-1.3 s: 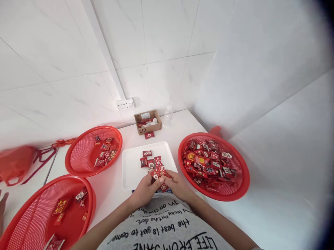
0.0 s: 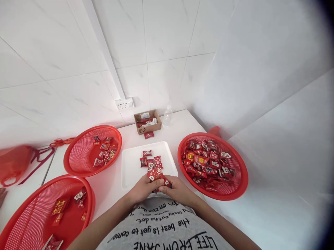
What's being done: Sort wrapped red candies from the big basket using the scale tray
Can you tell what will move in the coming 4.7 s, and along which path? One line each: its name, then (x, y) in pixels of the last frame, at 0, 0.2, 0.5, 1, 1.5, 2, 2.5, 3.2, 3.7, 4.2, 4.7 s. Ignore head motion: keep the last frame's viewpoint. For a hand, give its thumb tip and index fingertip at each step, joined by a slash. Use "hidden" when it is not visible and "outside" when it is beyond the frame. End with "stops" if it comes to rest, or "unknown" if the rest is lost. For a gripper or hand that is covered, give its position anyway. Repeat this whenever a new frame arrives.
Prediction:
red candy packets with round white emblems: (157, 178) (156, 176) (156, 177) (156, 172) (156, 171) (155, 168) (159, 173) (161, 177) stops
left hand: (165, 179)/(166, 184) (165, 179)/(163, 186) (165, 179)/(166, 185) (161, 176)/(164, 175) (161, 174)/(164, 175) (159, 170)/(162, 174) (159, 172)/(162, 184) (167, 185)/(165, 186) (166, 182)/(163, 190) (167, 183)/(162, 192) (165, 181)/(160, 195)
right hand: (158, 187)/(155, 186) (158, 188)/(153, 186) (159, 187)/(154, 188) (162, 177)/(160, 183) (161, 177)/(161, 181) (159, 176)/(161, 184) (156, 181)/(154, 183) (158, 180)/(157, 184) (161, 173)/(159, 183) (162, 176)/(159, 188) (165, 183)/(154, 188)

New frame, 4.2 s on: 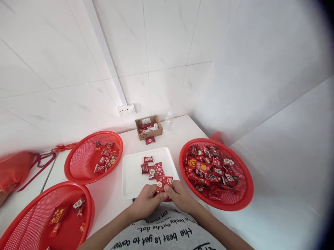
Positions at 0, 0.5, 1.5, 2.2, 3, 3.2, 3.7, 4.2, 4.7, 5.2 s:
red candy packets with round white emblems: (164, 183) (163, 183) (164, 182) (158, 177) (157, 174) (159, 176) (160, 176) stops
left hand: (169, 192)/(164, 202) (167, 191)/(162, 205) (164, 183)/(165, 202) (160, 179)/(163, 180) (160, 180)/(162, 178) (161, 182)/(162, 178) (163, 181)/(164, 179) (164, 178)/(164, 177) (165, 178)/(166, 176) (160, 177)/(162, 175)
right hand: (164, 185)/(161, 197) (167, 193)/(156, 198) (161, 188)/(160, 196) (158, 190)/(156, 187) (161, 184)/(158, 184) (161, 185)/(158, 185) (162, 183)/(157, 182) (162, 180)/(160, 182) (165, 178)/(160, 176) (162, 178)/(158, 175)

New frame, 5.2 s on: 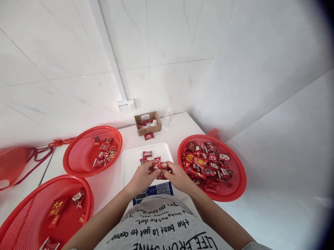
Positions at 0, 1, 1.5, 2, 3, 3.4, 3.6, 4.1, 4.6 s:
left hand: (160, 169)/(161, 167) (159, 173)/(163, 172) (160, 172)/(164, 173) (161, 172)/(165, 174) (163, 171)/(168, 174) (163, 169)/(166, 174) (163, 170)/(166, 172) (162, 171)/(163, 175) (162, 170)/(165, 171)
right hand: (161, 169)/(157, 166) (164, 173)/(157, 170) (165, 172)/(158, 171) (164, 173)/(159, 177) (166, 172)/(159, 174) (163, 170)/(157, 171) (164, 167)/(160, 167) (163, 173)/(156, 170) (164, 170)/(161, 171)

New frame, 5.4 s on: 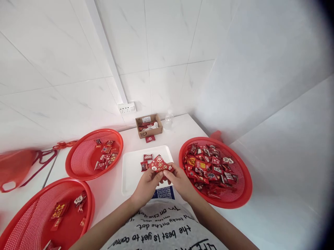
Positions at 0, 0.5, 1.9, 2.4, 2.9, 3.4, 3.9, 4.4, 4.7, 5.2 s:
red candy packets with round white emblems: (160, 165) (161, 171) (158, 164) (159, 162) (156, 163) (160, 166) (160, 168) (160, 166) stops
left hand: (164, 172)/(166, 174) (162, 173)/(163, 180) (159, 165)/(160, 169) (160, 162)/(162, 167) (157, 160)/(160, 170) (161, 165)/(164, 170) (164, 166)/(165, 171) (163, 166)/(165, 170) (164, 165)/(164, 173) (161, 167)/(163, 174)
right hand: (164, 170)/(162, 172) (163, 176)/(159, 180) (162, 164)/(159, 171) (161, 163)/(160, 171) (159, 165)/(156, 171) (163, 166)/(158, 172) (163, 163)/(164, 172) (165, 163)/(163, 170) (164, 163)/(164, 172) (163, 162)/(162, 172)

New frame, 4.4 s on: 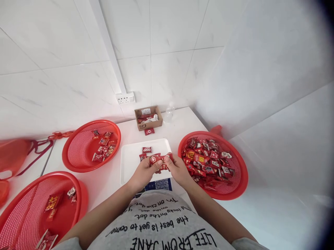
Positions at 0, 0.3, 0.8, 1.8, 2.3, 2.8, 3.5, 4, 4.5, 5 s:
red candy packets with round white emblems: (160, 159) (161, 159) (160, 157) (163, 159) (162, 159) (163, 161) (165, 164) (161, 161) stops
left hand: (163, 159)/(165, 164) (164, 159)/(164, 167) (161, 160)/(162, 167) (163, 156)/(164, 165) (165, 154)/(164, 165) (166, 161)/(166, 175) (166, 164)/(167, 171) (165, 164)/(164, 168) (165, 164)/(164, 165) (163, 164)/(162, 164)
right hand: (165, 156)/(163, 163) (165, 157)/(163, 165) (163, 155)/(161, 165) (163, 156)/(162, 166) (163, 161)/(161, 169) (166, 163)/(162, 174) (168, 165)/(165, 176) (168, 164)/(164, 172) (168, 165)/(167, 174) (165, 165)/(164, 166)

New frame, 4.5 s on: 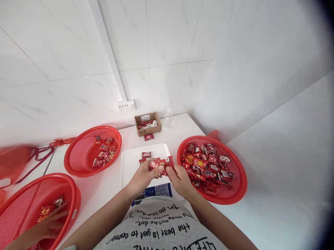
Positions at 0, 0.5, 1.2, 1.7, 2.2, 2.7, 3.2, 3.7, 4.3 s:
red candy packets with round white emblems: (161, 163) (159, 165) (160, 166) (161, 160) (160, 161) (162, 162) (160, 171) hidden hidden
left hand: (164, 165)/(162, 167) (161, 166)/(161, 166) (162, 168)/(160, 167) (162, 162)/(163, 161) (161, 167)/(160, 156) (162, 165)/(163, 158) (148, 177)/(148, 172) (154, 181)/(154, 166) (154, 183)/(152, 167)
right hand: (166, 167)/(166, 176) (164, 167)/(163, 169) (162, 167)/(165, 170) (164, 164)/(164, 167) (162, 166)/(163, 169) (162, 168)/(160, 171) (164, 171)/(162, 170) (161, 176)/(157, 166) (155, 174)/(153, 162)

